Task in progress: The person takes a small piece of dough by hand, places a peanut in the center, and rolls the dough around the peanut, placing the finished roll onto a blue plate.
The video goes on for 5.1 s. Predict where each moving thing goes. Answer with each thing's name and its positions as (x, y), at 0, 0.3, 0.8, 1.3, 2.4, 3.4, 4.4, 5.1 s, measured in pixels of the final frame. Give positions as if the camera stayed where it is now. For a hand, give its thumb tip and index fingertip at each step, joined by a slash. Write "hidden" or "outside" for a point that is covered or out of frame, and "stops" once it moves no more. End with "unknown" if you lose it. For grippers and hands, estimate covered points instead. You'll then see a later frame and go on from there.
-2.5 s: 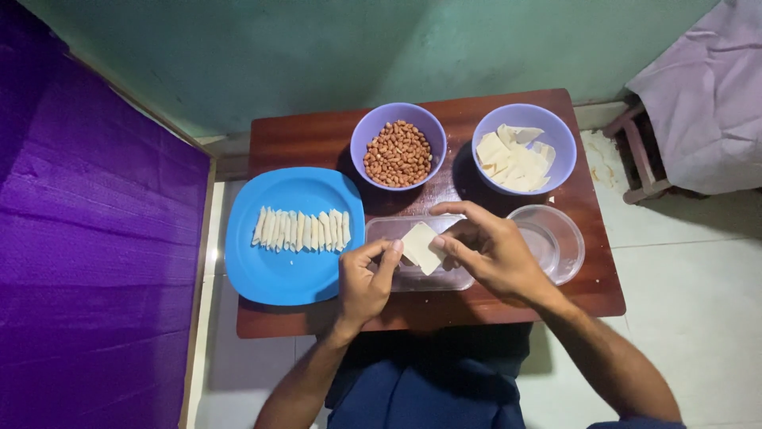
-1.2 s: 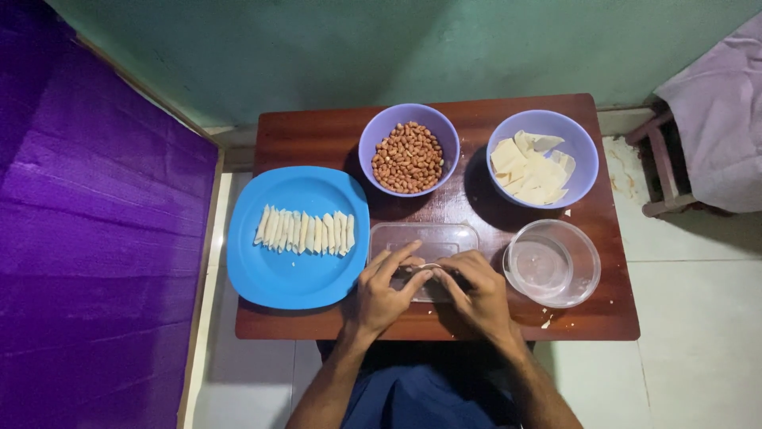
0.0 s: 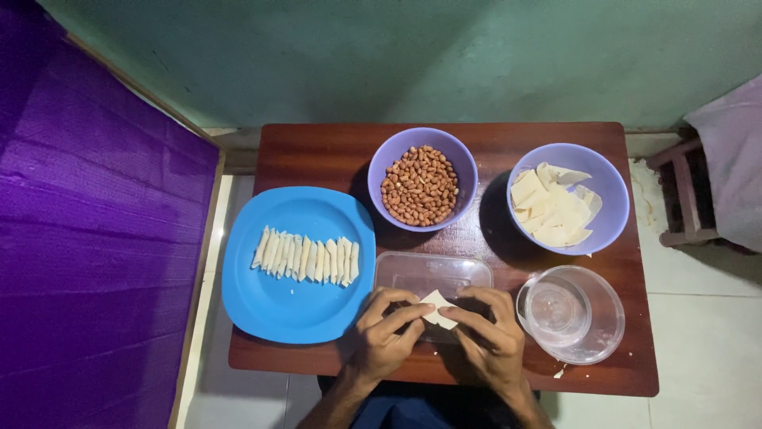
square piece of pale dough: (438, 310) (440, 320) (442, 322) (445, 323) (433, 335) (442, 348) (446, 322) (437, 327)
left hand: (419, 309)/(430, 303) (433, 316)/(432, 309) (436, 322)/(437, 318) (442, 326)/(436, 329) (444, 339)/(424, 333) (439, 335)/(429, 341) (441, 321)/(431, 317) (438, 327)/(435, 315)
right hand: (452, 317)/(446, 309) (449, 327)/(446, 314) (443, 328)/(447, 323) (456, 325)/(450, 324) (447, 332)/(443, 336) (450, 344)/(455, 352) (463, 324)/(459, 323) (434, 336)/(443, 314)

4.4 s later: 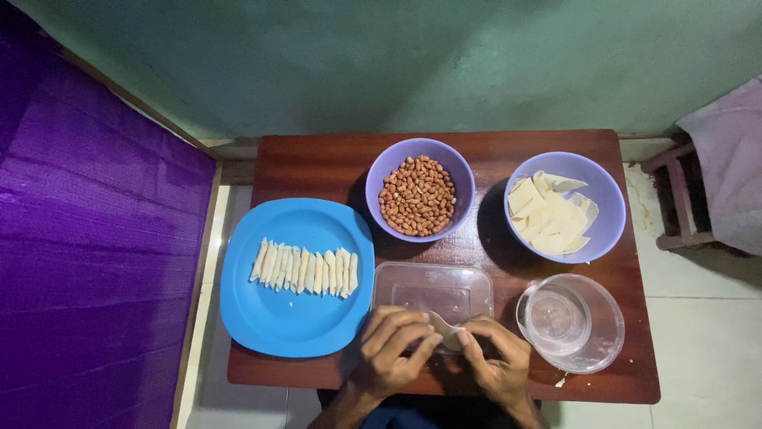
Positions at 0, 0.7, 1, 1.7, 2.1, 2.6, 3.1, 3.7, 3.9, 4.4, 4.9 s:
square piece of pale dough: (446, 334) (437, 339) (440, 339) (449, 345) (444, 341) (439, 340) (431, 336) (437, 321) (441, 317) (435, 304) (434, 307)
left hand: (441, 333)/(431, 330) (438, 339)/(435, 327) (434, 335)/(433, 325) (450, 350)/(439, 327) (443, 341)/(436, 318) (425, 328)/(429, 316) (424, 326)/(424, 320) (434, 322)/(422, 298) (430, 317)/(431, 317) (426, 312)/(432, 301) (423, 320)/(431, 305)
right hand: (463, 335)/(459, 334) (434, 348)/(443, 326) (451, 335)/(451, 328) (457, 338)/(449, 332) (453, 336)/(449, 328) (451, 335)/(447, 325) (434, 343)/(441, 335) (454, 328)/(457, 320) (449, 330)/(448, 317) (443, 325)/(440, 311) (442, 325)/(438, 310)

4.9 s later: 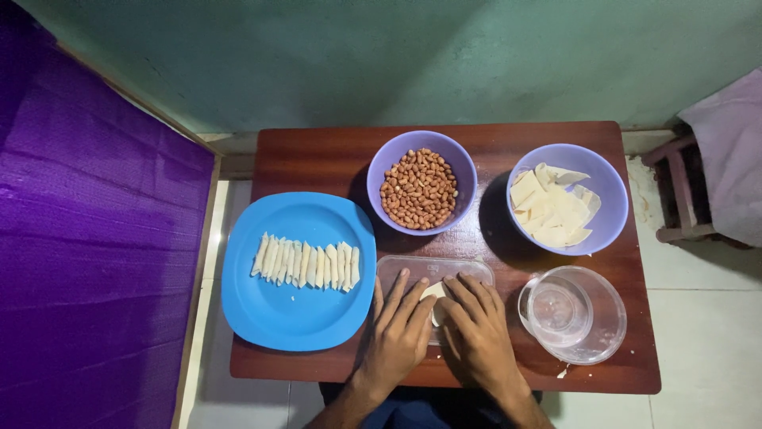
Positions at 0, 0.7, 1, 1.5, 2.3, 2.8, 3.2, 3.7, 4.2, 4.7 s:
left hand: (425, 312)/(434, 297) (432, 314)/(432, 296) (429, 317)/(433, 307) (434, 321)/(432, 305) (440, 330)/(438, 329) (394, 269)/(391, 265) (408, 215)/(398, 178) (408, 195)/(409, 181) (411, 188)/(416, 175) (396, 201)/(400, 189)
right hand: (444, 318)/(440, 302) (450, 327)/(440, 306) (443, 323)/(439, 303) (456, 331)/(445, 310) (457, 232)/(448, 215) (423, 213)/(418, 200) (424, 170)/(427, 163) (427, 173)/(438, 168) (429, 180)/(428, 176) (431, 195)/(428, 193)

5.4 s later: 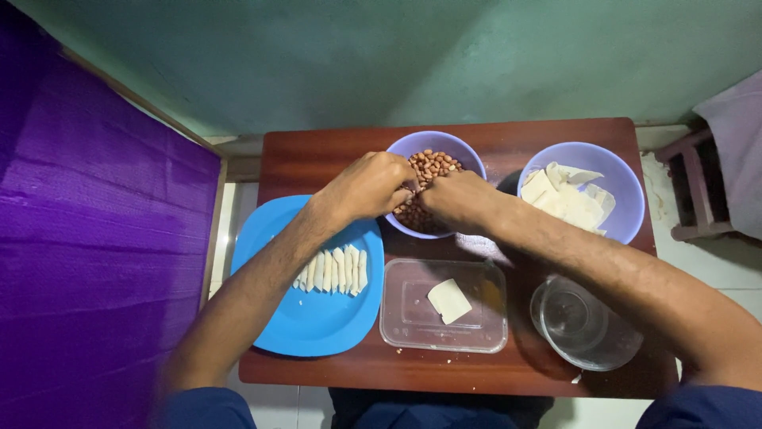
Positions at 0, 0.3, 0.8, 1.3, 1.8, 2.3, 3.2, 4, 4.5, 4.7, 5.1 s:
left hand: (407, 193)/(411, 184) (411, 198)/(415, 182) (417, 207)/(420, 163) (411, 208)/(412, 193) (414, 220)/(412, 200) (409, 220)/(415, 153) (412, 214)/(416, 165) (413, 198)/(418, 152) (408, 195)/(418, 164) (404, 186)/(413, 164) (403, 212)/(405, 208)
right hand: (434, 214)/(438, 210) (441, 203)/(448, 200) (430, 179)/(433, 172) (440, 183)/(448, 177) (439, 177)/(447, 175) (432, 190)/(432, 167) (437, 173)/(435, 155) (426, 162)/(424, 162) (445, 199)/(455, 187) (426, 223)/(432, 217) (439, 191)/(446, 181)

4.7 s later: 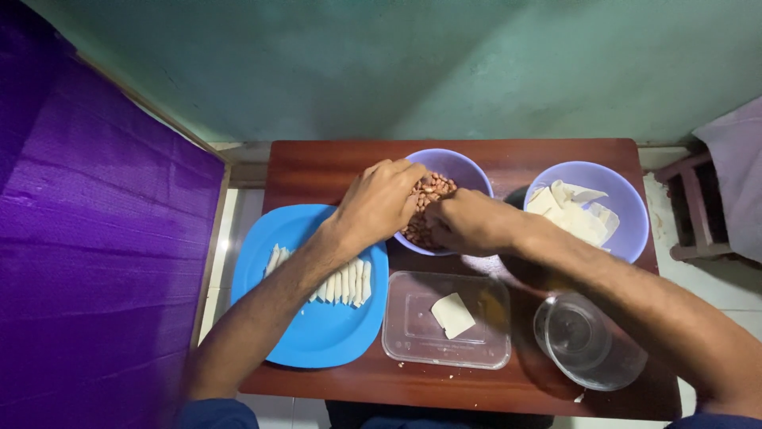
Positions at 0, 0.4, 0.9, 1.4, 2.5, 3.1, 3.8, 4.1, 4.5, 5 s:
left hand: (411, 199)/(421, 178) (408, 224)/(410, 221) (415, 222)/(417, 201) (417, 210)/(415, 192) (426, 226)/(426, 185) (444, 241)/(452, 213) (456, 346)/(456, 327) (455, 346)/(453, 329) (453, 345)/(449, 333) (448, 339)/(449, 335)
right hand: (432, 237)/(438, 231) (446, 205)/(452, 195) (446, 200)/(457, 198) (465, 209)/(466, 207) (460, 205)/(456, 192) (467, 235)/(469, 230) (504, 382)/(499, 363) (477, 352)/(470, 344) (460, 337)/(457, 331) (460, 341)/(454, 336)

